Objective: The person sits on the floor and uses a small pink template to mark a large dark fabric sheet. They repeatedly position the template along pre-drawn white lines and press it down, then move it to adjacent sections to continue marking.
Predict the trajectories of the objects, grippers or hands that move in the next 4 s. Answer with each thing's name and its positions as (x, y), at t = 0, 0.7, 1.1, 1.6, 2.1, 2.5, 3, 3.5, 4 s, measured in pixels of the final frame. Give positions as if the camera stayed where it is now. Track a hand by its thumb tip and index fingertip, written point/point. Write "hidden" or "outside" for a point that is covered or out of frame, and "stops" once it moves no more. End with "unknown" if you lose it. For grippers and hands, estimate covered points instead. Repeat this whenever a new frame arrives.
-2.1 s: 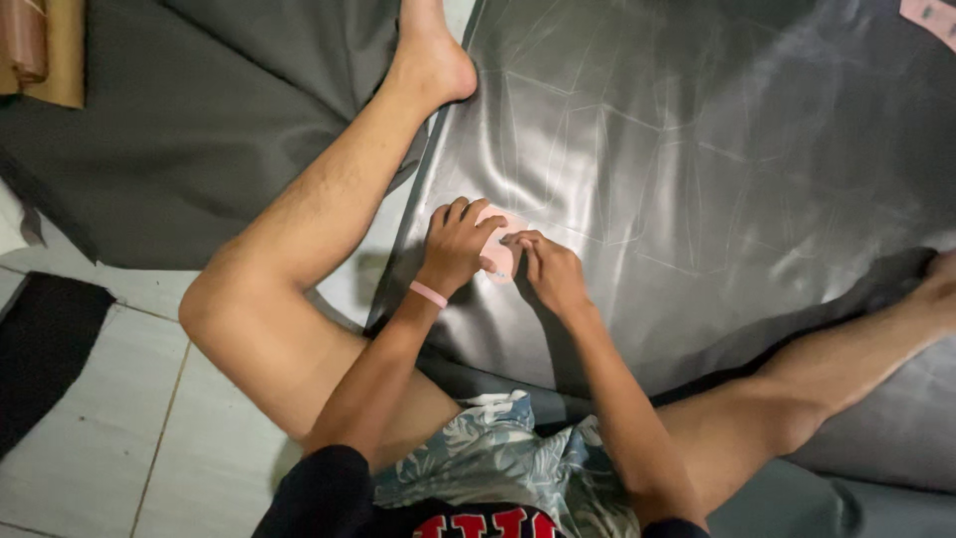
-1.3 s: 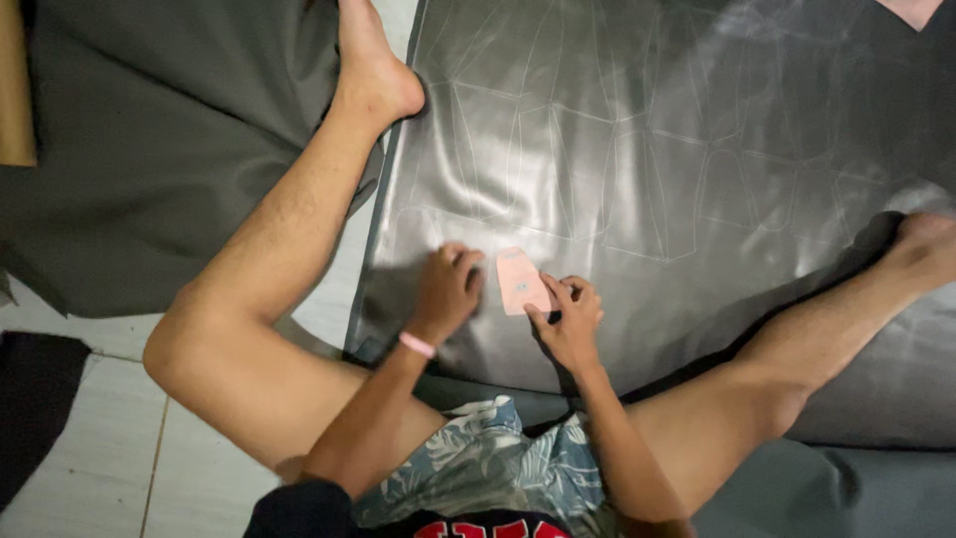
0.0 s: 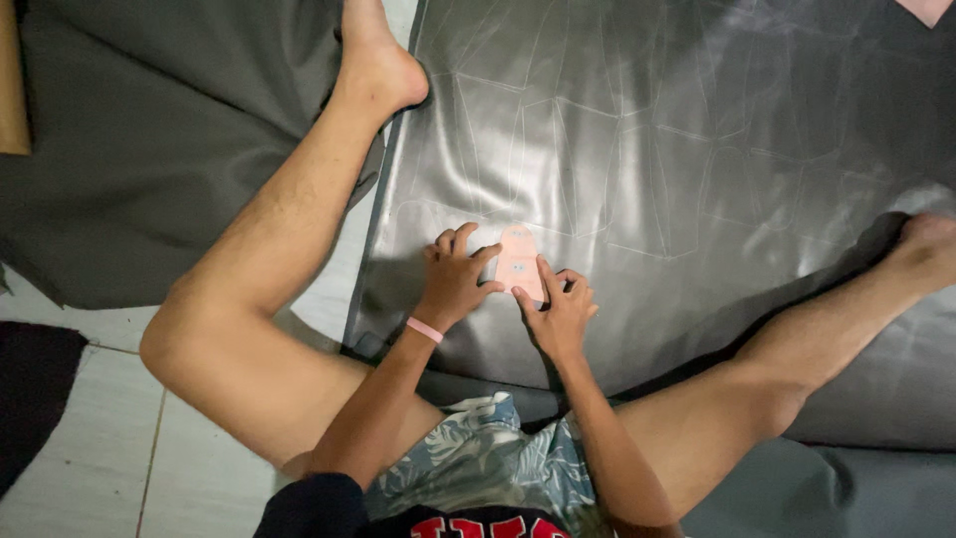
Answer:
small pink rounded template: (518, 265) (504, 266) (500, 274) (484, 274) (484, 264) (484, 267) (486, 267) (415, 238) (528, 269)
small dark marking tool: hidden (480, 284) (508, 250) (472, 310) (491, 273) (492, 252) (486, 234) hidden hidden
left hand: (500, 288)/(497, 250) (496, 293)/(516, 263) (507, 296)/(509, 280) (471, 289)/(483, 280) (474, 284)/(487, 279) (470, 283)/(483, 279) (475, 281)/(492, 273) (422, 243)/(400, 243) (491, 288)/(495, 259)
right hand: (515, 294)/(540, 261) (490, 291)/(484, 289) (528, 264)/(513, 252) (498, 319)/(481, 309) (516, 275)/(506, 273) (507, 251)/(496, 252) (498, 232)/(491, 234) (606, 287)/(599, 284) (530, 308)/(555, 264)

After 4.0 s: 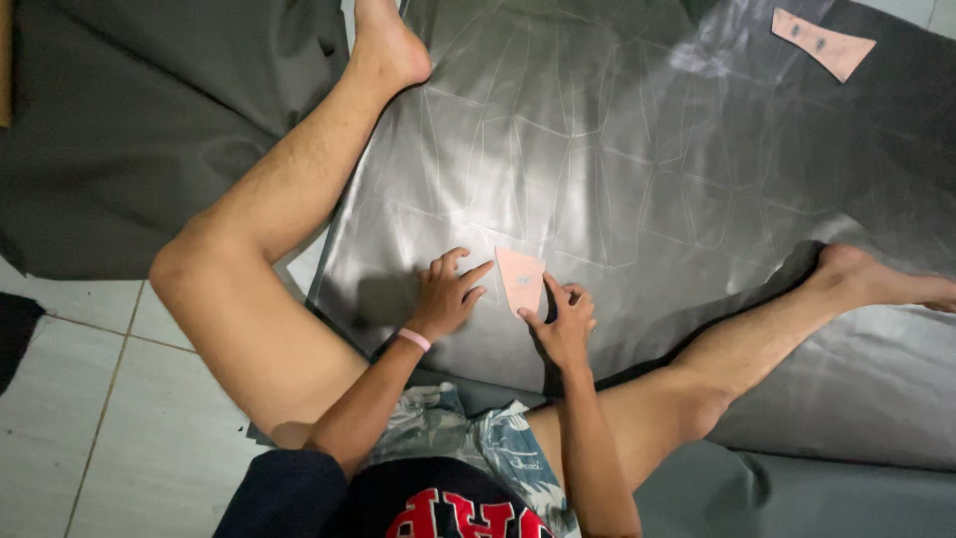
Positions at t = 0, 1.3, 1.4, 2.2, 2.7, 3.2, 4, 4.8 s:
small pink rounded template: (520, 279) (523, 263) (521, 264) (531, 264) (539, 263) (549, 267) (551, 271) (511, 265)
small dark marking tool: hidden hidden hidden (512, 223) (579, 254) (545, 309) (570, 288) (616, 301)
left hand: (482, 294)/(489, 265) (513, 287)/(505, 260) (522, 279)/(521, 258) (535, 293)/(555, 279) (560, 295)/(557, 284) (545, 287)/(553, 282) (544, 297)/(557, 245) (519, 276)/(492, 262)
right hand: (518, 317)/(546, 277) (527, 299)/(553, 267) (547, 284)/(569, 261) (533, 252)/(523, 224) (601, 262)/(592, 255) (569, 321)/(558, 310) (584, 290)/(574, 288) (642, 298)/(630, 297)

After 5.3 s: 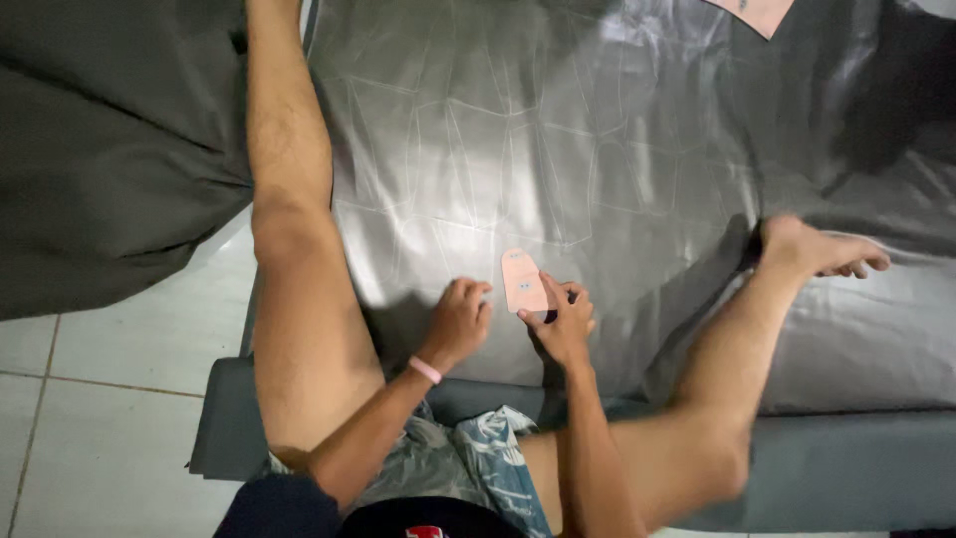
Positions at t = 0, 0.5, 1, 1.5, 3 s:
small pink rounded template: (523, 282) (520, 274) (522, 271) (526, 274) (548, 266)
small dark marking tool: hidden hidden hidden (589, 274) (545, 303)
left hand: (488, 305)/(486, 289) (482, 273)/(500, 258) (487, 273)/(502, 257) (524, 287)/(531, 261) (538, 283)/(542, 285)
right hand: (518, 316)/(545, 276) (511, 305)/(543, 273) (511, 304)/(543, 272) (577, 277)/(591, 264) (571, 314)/(563, 305)

